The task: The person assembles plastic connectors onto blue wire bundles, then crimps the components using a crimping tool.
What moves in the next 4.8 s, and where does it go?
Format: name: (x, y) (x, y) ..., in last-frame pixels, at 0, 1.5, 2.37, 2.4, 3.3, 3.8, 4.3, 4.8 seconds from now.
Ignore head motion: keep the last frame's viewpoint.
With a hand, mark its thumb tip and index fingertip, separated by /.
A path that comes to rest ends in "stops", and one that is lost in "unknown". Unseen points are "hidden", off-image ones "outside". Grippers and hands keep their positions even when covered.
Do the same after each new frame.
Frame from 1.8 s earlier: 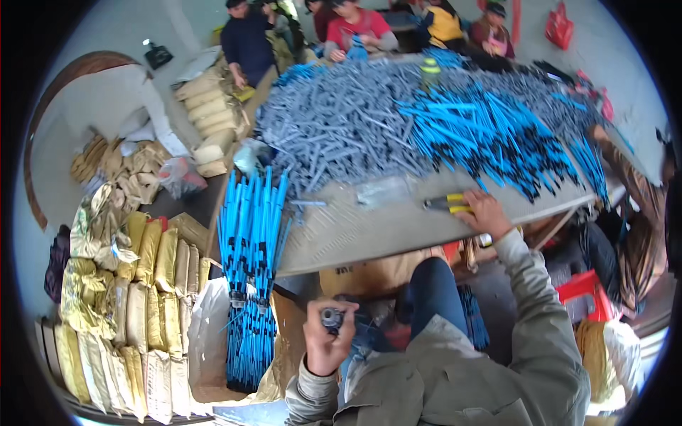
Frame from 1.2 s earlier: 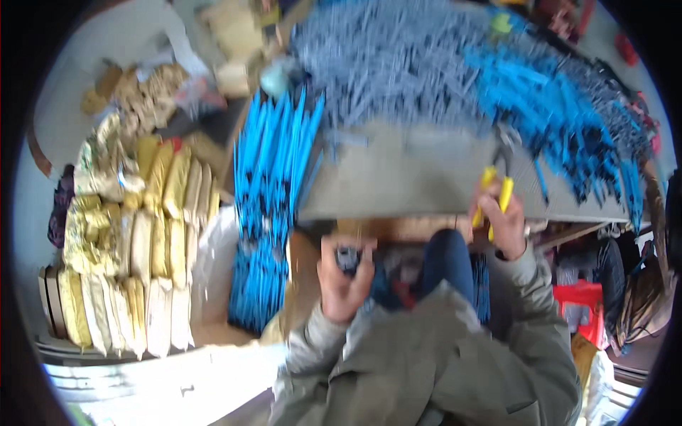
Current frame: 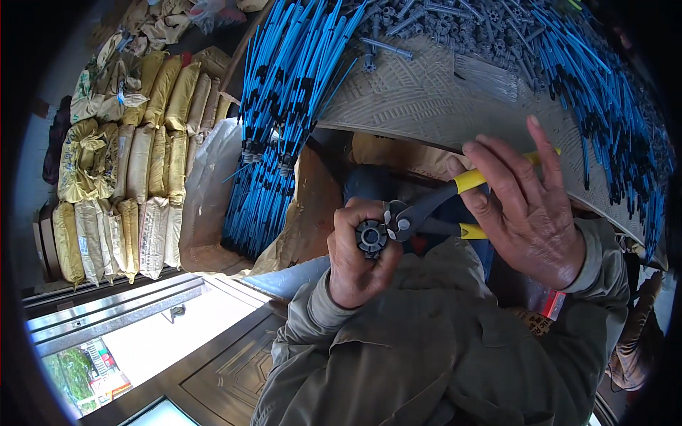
yellow-handled pliers: (453, 202) (435, 207) (449, 249) (445, 243) (447, 219) (447, 216) (448, 215) (458, 237)
left hand: (388, 234)/(378, 215) (373, 228)/(360, 192) (402, 286)/(401, 221) (401, 282)/(397, 216) (419, 265)/(400, 206) (419, 264)/(401, 200) (419, 270)/(398, 203) (415, 282)/(409, 206)
right hand: (482, 195)/(476, 170) (458, 189)/(473, 169) (490, 267)/(467, 232) (484, 269)/(465, 211) (474, 212)/(468, 200) (474, 215)/(474, 193) (472, 207)/(469, 195) (490, 269)/(489, 240)

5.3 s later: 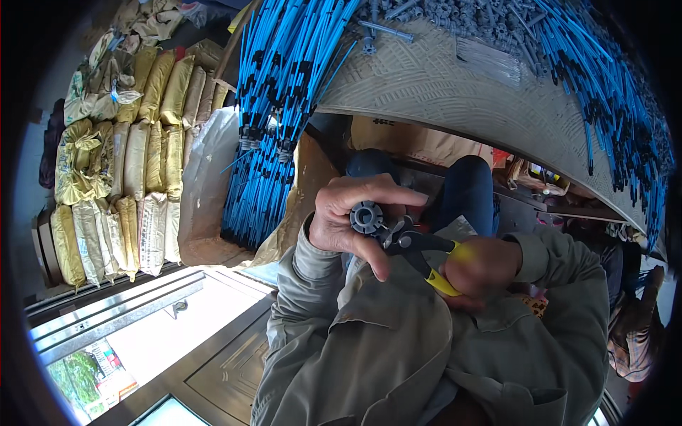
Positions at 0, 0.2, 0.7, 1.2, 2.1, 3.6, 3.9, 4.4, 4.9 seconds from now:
yellow-handled pliers: (432, 259) (435, 248) (463, 162) (431, 194) (453, 205) (441, 196) (453, 229) (449, 233) (455, 230)
blue umbrella rib assembly: (368, 217) (363, 211) (431, 222) (386, 243) (362, 229) (355, 222) (373, 236) (367, 235) (375, 229)
left hand: (373, 292)/(417, 196) (370, 287)/(407, 180) (469, 239)/(417, 151) (418, 228)/(400, 202) (397, 227)/(386, 206) (386, 213)/(380, 204) (419, 261)/(402, 208) (405, 274)/(399, 212) (411, 270)/(404, 204)
right hand: (475, 267)/(472, 293) (468, 264)/(463, 286) (431, 203)/(431, 198) (404, 218)/(403, 204) (481, 185)/(474, 155) (455, 183)/(464, 169) (483, 248)/(479, 212) (485, 253)/(448, 209) (493, 258)/(461, 208)

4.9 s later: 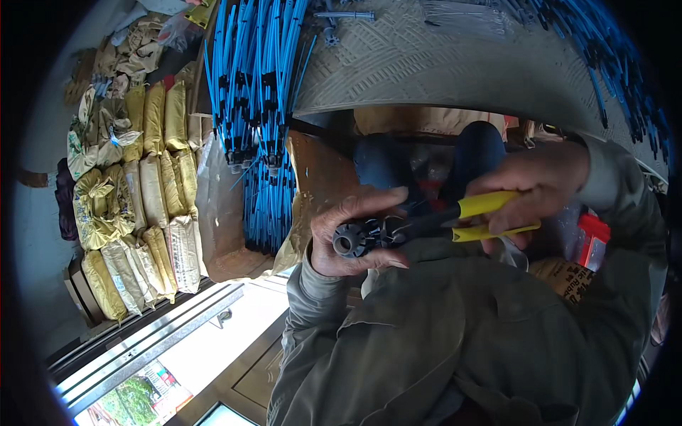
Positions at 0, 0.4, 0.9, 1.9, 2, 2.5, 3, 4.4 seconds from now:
yellow-handled pliers: (453, 222) (437, 201) (426, 187) (423, 192) (425, 196) (421, 211) (425, 211) (479, 65)
blue umbrella rib assembly: (362, 235) (352, 231) (346, 226) (351, 223) (352, 226) (352, 217) (357, 227) (298, 206)
left hand: (406, 272)/(391, 203) (402, 263)/(376, 195) (404, 248)/(367, 190) (382, 261)/(358, 200) (383, 263)/(357, 201) (383, 254)/(362, 190) (352, 273)/(358, 201) (191, 254)/(199, 187)
right hand: (499, 248)/(456, 196) (479, 198)/(461, 173) (463, 168)/(450, 148) (456, 225)/(456, 186) (458, 226)/(455, 184) (441, 219)/(442, 199) (460, 228)/(456, 204) (491, 94)/(500, 62)

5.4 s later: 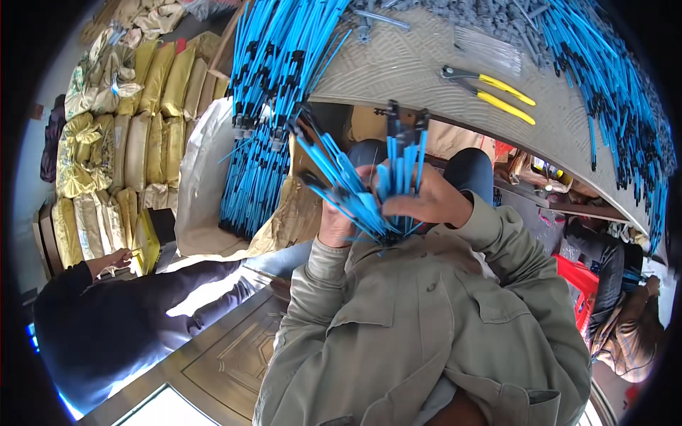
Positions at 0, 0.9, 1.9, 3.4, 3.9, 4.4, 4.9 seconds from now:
blue umbrella rib assembly: (373, 202) (381, 235) (383, 231) (378, 236) (391, 218) (369, 218) (384, 218)
grey plastic tube with notched collar: (383, 18) (383, 18) (383, 18) (383, 18) (383, 18) (383, 18) (387, 154)
left hand: (351, 188)/(362, 169) (377, 225)/(376, 229) (382, 245)/(378, 239) (367, 229)/(372, 231) (395, 224)/(389, 212) (368, 228)/(375, 205) (384, 231)/(393, 210)
right hand: (384, 215)/(376, 193) (389, 239)/(391, 229) (392, 233)/(396, 213) (390, 234)/(396, 228) (396, 199)/(408, 192) (405, 63)/(398, 45) (419, 112)/(395, 109)

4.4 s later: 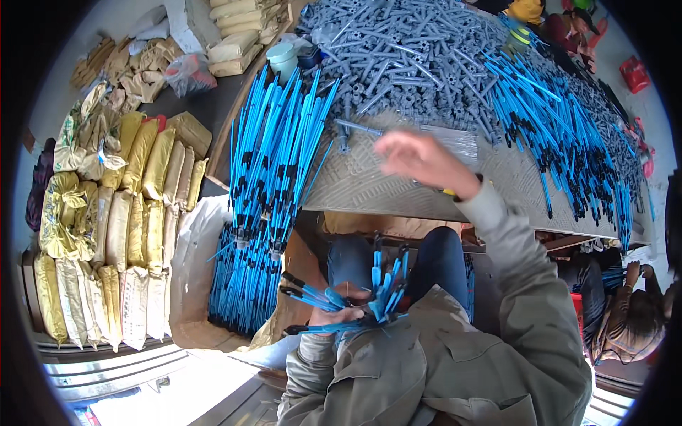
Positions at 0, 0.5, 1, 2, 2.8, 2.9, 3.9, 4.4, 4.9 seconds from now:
blue umbrella rib assembly: (362, 307) (377, 306) (381, 315) (387, 317) (386, 311) (386, 310) (386, 314) (390, 312) (393, 318)
grey plastic tube with notched collar: (360, 127) (373, 256) (375, 307) (386, 312) (387, 304) (386, 303) (386, 309) (390, 306) (395, 313)
left hand: (363, 315)/(365, 294) (379, 316)/(384, 298) (384, 322)/(386, 303) (393, 322)/(384, 307) (394, 320)/(380, 301) (393, 320)/(379, 301) (385, 325)/(373, 308) (390, 321)/(383, 300) (388, 327)/(377, 295)
right hand: (385, 172)/(376, 151) (399, 215)/(381, 217) (427, 305)/(389, 290) (403, 324)/(390, 293) (397, 307)/(394, 297) (397, 306)/(394, 297) (396, 321)/(391, 304) (395, 327)/(399, 303) (400, 325)/(399, 305)

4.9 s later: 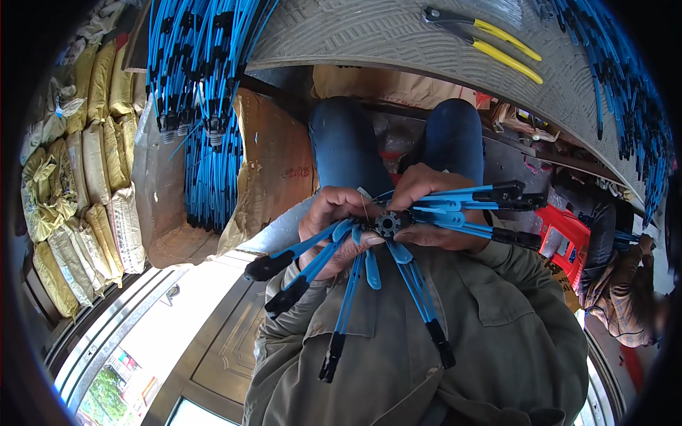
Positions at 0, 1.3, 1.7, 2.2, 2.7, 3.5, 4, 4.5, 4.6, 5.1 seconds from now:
blue umbrella rib assembly: (386, 228) (383, 271) (380, 237) (360, 178) (390, 192) (397, 208) (362, 237) (368, 238) (369, 239) (386, 244)
grey plastic tube with notched collar: (388, 224) (383, 267) (380, 234) (361, 175) (391, 190) (396, 220) (360, 239) (366, 243) (366, 244) (384, 249)
left hand: (378, 241)/(364, 188) (360, 266)/(366, 249) (371, 202)/(380, 188) (364, 209)/(334, 168) (379, 204)/(372, 173) (398, 226)/(389, 190) (379, 272)/(373, 222) (396, 253)/(381, 222) (394, 249)/(382, 223) (403, 247)/(387, 219)
right hand: (395, 239)/(395, 209) (402, 274)/(392, 250) (408, 254)/(384, 222) (365, 200)/(370, 168) (413, 224)/(405, 176) (417, 224)/(412, 165) (386, 250)/(384, 238) (394, 246)/(397, 234) (398, 244)/(395, 232) (418, 227)/(384, 237)

